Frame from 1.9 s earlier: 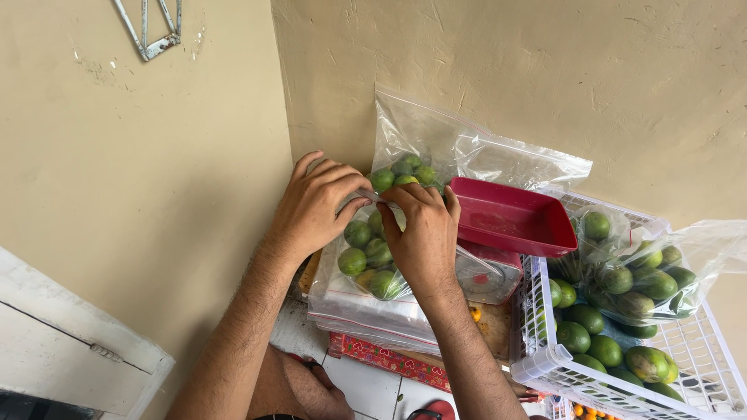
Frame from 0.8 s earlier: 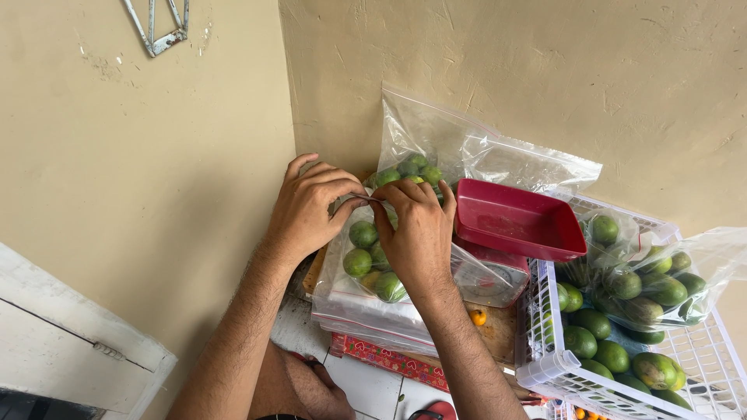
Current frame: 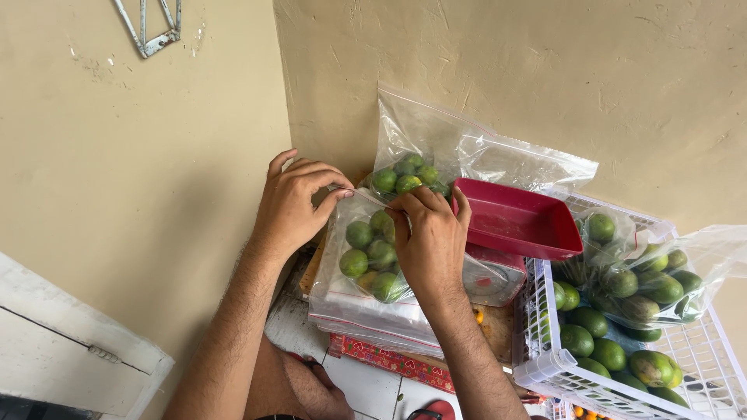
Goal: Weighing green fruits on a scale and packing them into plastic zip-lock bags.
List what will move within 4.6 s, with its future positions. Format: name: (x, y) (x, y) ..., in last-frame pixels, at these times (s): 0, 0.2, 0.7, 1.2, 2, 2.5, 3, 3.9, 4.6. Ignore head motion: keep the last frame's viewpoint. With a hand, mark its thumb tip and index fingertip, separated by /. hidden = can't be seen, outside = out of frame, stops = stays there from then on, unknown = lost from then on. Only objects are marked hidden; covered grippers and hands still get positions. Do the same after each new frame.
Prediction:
zip-lock bag of green fruits: (371, 250) (372, 250) (378, 251) (384, 251) (395, 254) (388, 244) (398, 226) (255, 301) (228, 319)
empty clear zip-lock bag: hidden hidden hidden hidden hidden hidden hidden (403, 302) (422, 399)
left hand: (345, 193)/(348, 186) (366, 201)/(369, 197) (370, 198)/(368, 197) (373, 202)/(372, 201) (371, 206)/(377, 187) (355, 179)/(356, 181) (372, 144)/(381, 144) (178, 187)/(193, 194) (137, 233)/(153, 224)
right hand: (390, 209)/(391, 209) (385, 211)/(389, 206) (404, 217)/(409, 217) (412, 224)/(418, 227) (438, 235)/(442, 236) (469, 281)/(479, 264) (424, 336)/(433, 311) (478, 298)/(474, 293) (483, 321)/(467, 334)

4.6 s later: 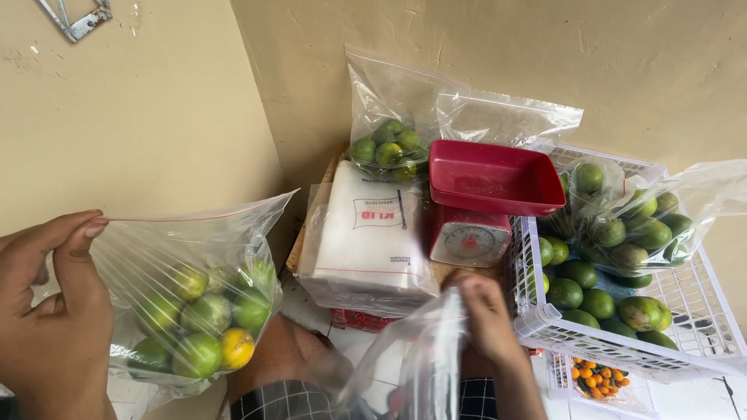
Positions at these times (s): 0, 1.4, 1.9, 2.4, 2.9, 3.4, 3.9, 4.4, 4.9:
zip-lock bag of green fruits: (193, 303) (204, 303) (364, 313) (572, 336) outside outside outside outside (566, 413)
empty clear zip-lock bag: (409, 362) (410, 375) (442, 389) outside outside outside outside outside outside
left hand: (78, 226)/(94, 215) (70, 260)/(99, 232) (226, 272)/(293, 211) (509, 269)/(548, 248) outside outside (684, 349)/(698, 333) (565, 365)/(570, 360) (440, 375)/(496, 415)
right hand: (465, 282)/(450, 296) (478, 351)/(463, 334) (419, 396)/(430, 323) (487, 389)/(496, 319) outside outside outside outside outside

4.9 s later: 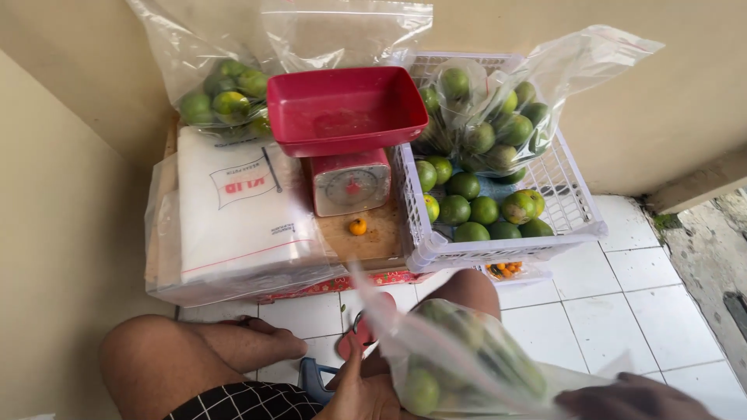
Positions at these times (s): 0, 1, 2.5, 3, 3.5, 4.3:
empty clear zip-lock bag: (572, 391) (439, 332) (446, 343) (407, 295) (429, 295) (407, 317)
left hand: (356, 337)/(416, 351) (310, 263)/(334, 261) (408, 396)/(454, 344) (357, 320)/(384, 303) (335, 346)/(355, 292) (362, 359)/(379, 334)
right hand: (529, 412)/(528, 379) (390, 317)/(362, 310) unknown

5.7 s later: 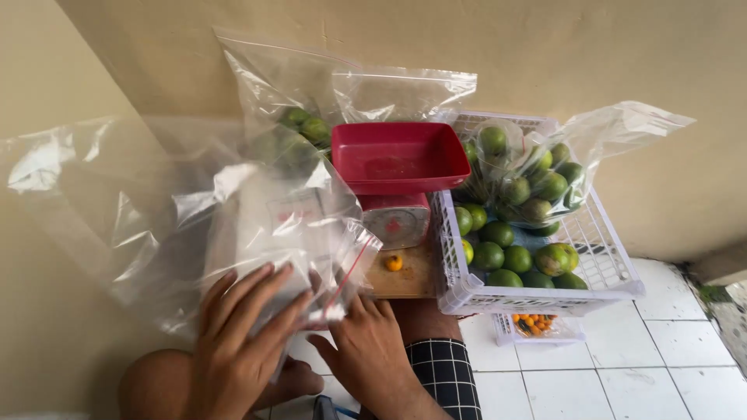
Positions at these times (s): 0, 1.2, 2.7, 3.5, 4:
empty clear zip-lock bag: (222, 228) (306, 303) (127, 319) (223, 304) (245, 305)
left hand: (291, 335)/(307, 302) (307, 342)/(289, 319) (173, 304)/(186, 299) (167, 340)/(144, 300) (183, 332)/(164, 332)
right hand: (314, 339)/(314, 280) (367, 326)/(354, 290) (321, 240)/(323, 224) (283, 212)/(291, 182) (283, 221)/(288, 210)

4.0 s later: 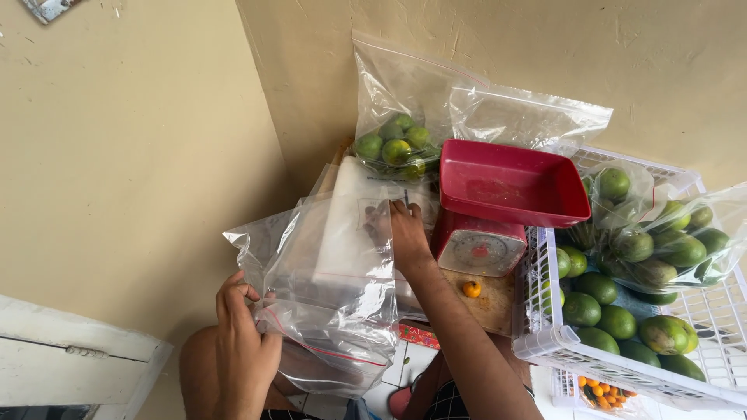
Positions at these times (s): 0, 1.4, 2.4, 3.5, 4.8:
empty clear zip-lock bag: (324, 297) (175, 271) (408, 81) (387, 86) (393, 285)
zip-lock bag of green fruits: (399, 120) (399, 120) (403, 139) (405, 147) (394, 131)
left hand: (270, 307)/(255, 302) (263, 248)/(297, 232) (394, 67)/(420, 64) (414, 78)/(412, 78) (340, 341)/(343, 321)
right hand: (368, 224)/(374, 215) (400, 279)/(413, 251) (347, 253)/(363, 214) (370, 251)/(375, 229) (467, 330)/(478, 276)

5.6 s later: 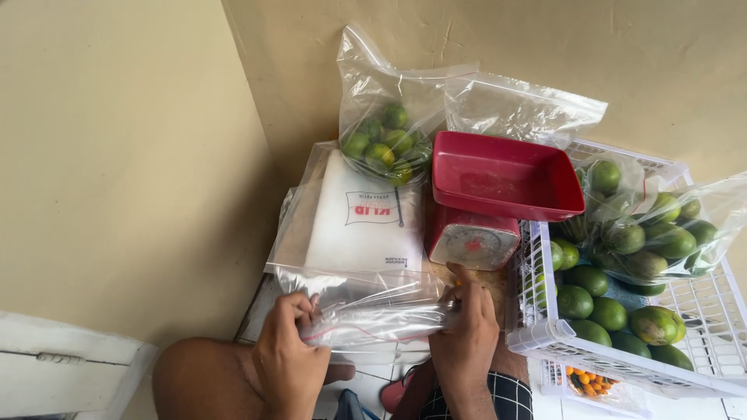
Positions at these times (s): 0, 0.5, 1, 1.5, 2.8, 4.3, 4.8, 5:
empty clear zip-lock bag: (373, 313) (378, 315) (376, 296) (373, 247) (377, 244) (376, 237) stops
left hand: (306, 339)/(308, 312) (302, 307)/(295, 277) (356, 314)/(372, 278) (340, 251)/(354, 221) (348, 244)/(347, 227) (330, 265)/(331, 244) (371, 269)/(376, 248) (374, 260)/(379, 242)
right hand: (448, 305)/(450, 265) (374, 352)/(345, 321) (387, 341)/(393, 263) (399, 298)/(396, 225) (401, 253)/(391, 233) (614, 280)/(602, 264) (616, 279)/(604, 263) (619, 280)/(616, 265)

